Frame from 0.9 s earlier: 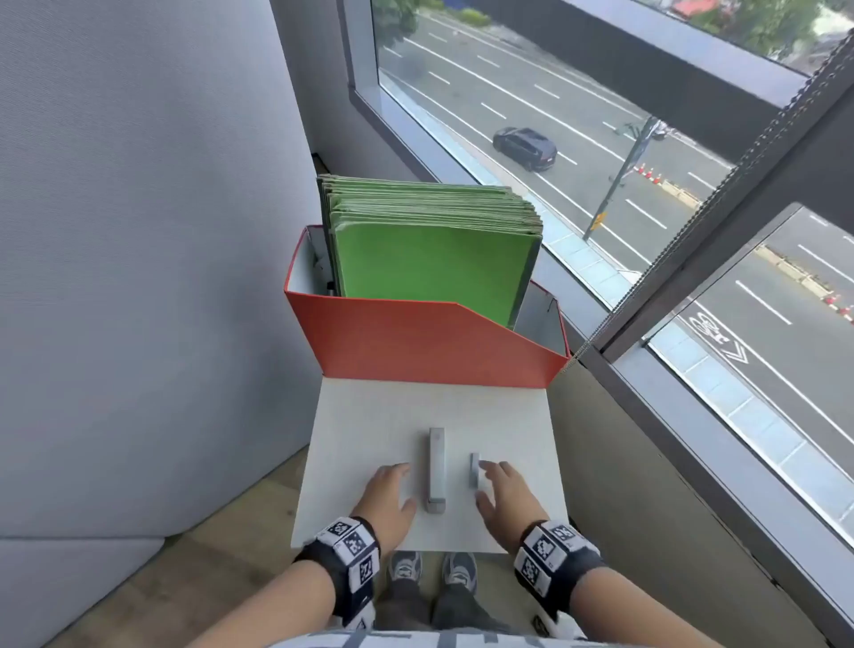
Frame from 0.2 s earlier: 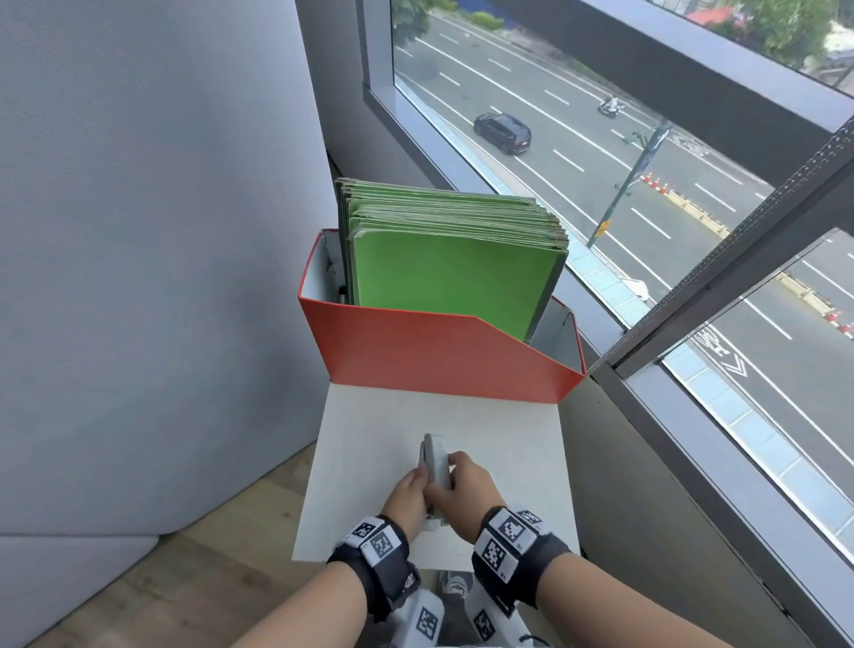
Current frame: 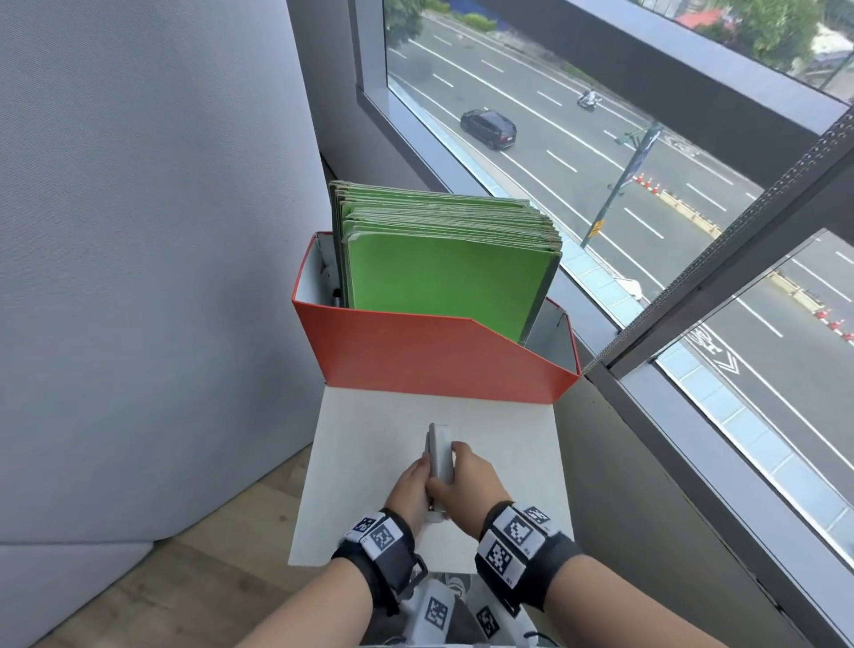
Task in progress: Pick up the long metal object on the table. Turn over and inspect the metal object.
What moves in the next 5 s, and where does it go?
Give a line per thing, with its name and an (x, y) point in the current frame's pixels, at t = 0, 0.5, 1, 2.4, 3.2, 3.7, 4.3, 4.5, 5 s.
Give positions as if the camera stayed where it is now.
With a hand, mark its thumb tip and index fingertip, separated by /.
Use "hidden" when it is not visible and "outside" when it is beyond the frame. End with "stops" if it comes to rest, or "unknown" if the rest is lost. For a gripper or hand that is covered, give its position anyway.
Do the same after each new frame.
grey metal stapler: (439, 461) (439, 469) (438, 453) (423, 456) (433, 449) (431, 452) (433, 450) (434, 448) (439, 462)
left hand: (429, 455)/(456, 461) (426, 454)/(448, 473) (420, 455)/(446, 467) (421, 431)/(434, 445) (430, 422)/(447, 436) (428, 425)/(443, 441) (430, 424)/(446, 440) (432, 423)/(448, 438) (438, 437)/(455, 452)
right hand: (432, 475)/(447, 455) (437, 454)/(449, 457) (454, 405)/(467, 403) (478, 475)/(482, 472) (445, 470)/(445, 470) (444, 476)/(439, 477) (441, 488)/(436, 486) (441, 494)/(438, 497) (452, 404)/(460, 400)

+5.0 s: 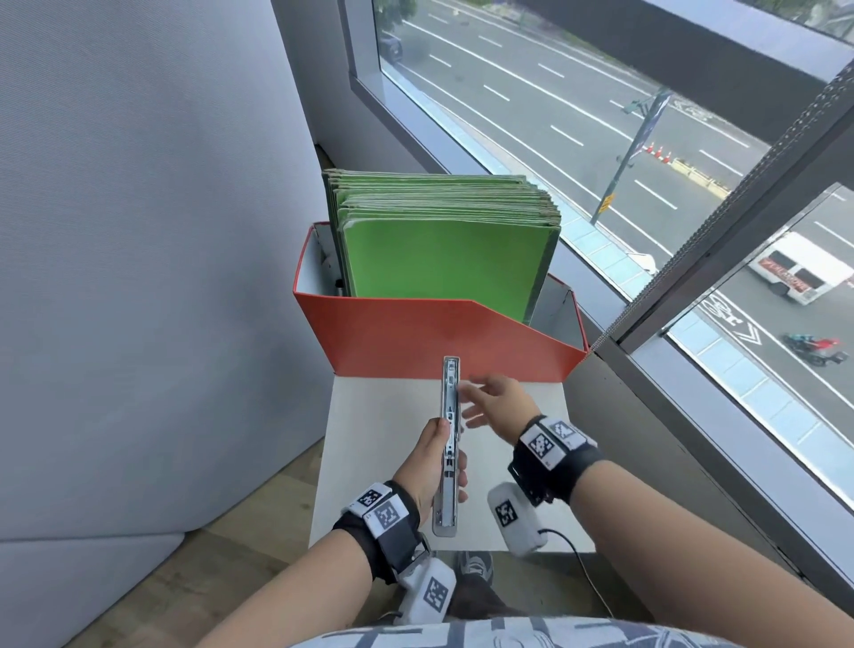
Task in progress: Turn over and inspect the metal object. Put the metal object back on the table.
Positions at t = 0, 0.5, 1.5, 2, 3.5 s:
grey metal stapler: (448, 445) (450, 442) (453, 452) (449, 439) (370, 395)
left hand: (446, 420)/(464, 434) (432, 452)/(468, 471) (456, 438)/(467, 448) (450, 415)/(471, 433) (373, 406)/(364, 409)
right hand: (458, 387)/(467, 383) (457, 383)/(460, 380) (457, 449)/(454, 428) (453, 474)/(449, 461) (397, 449)/(391, 433)

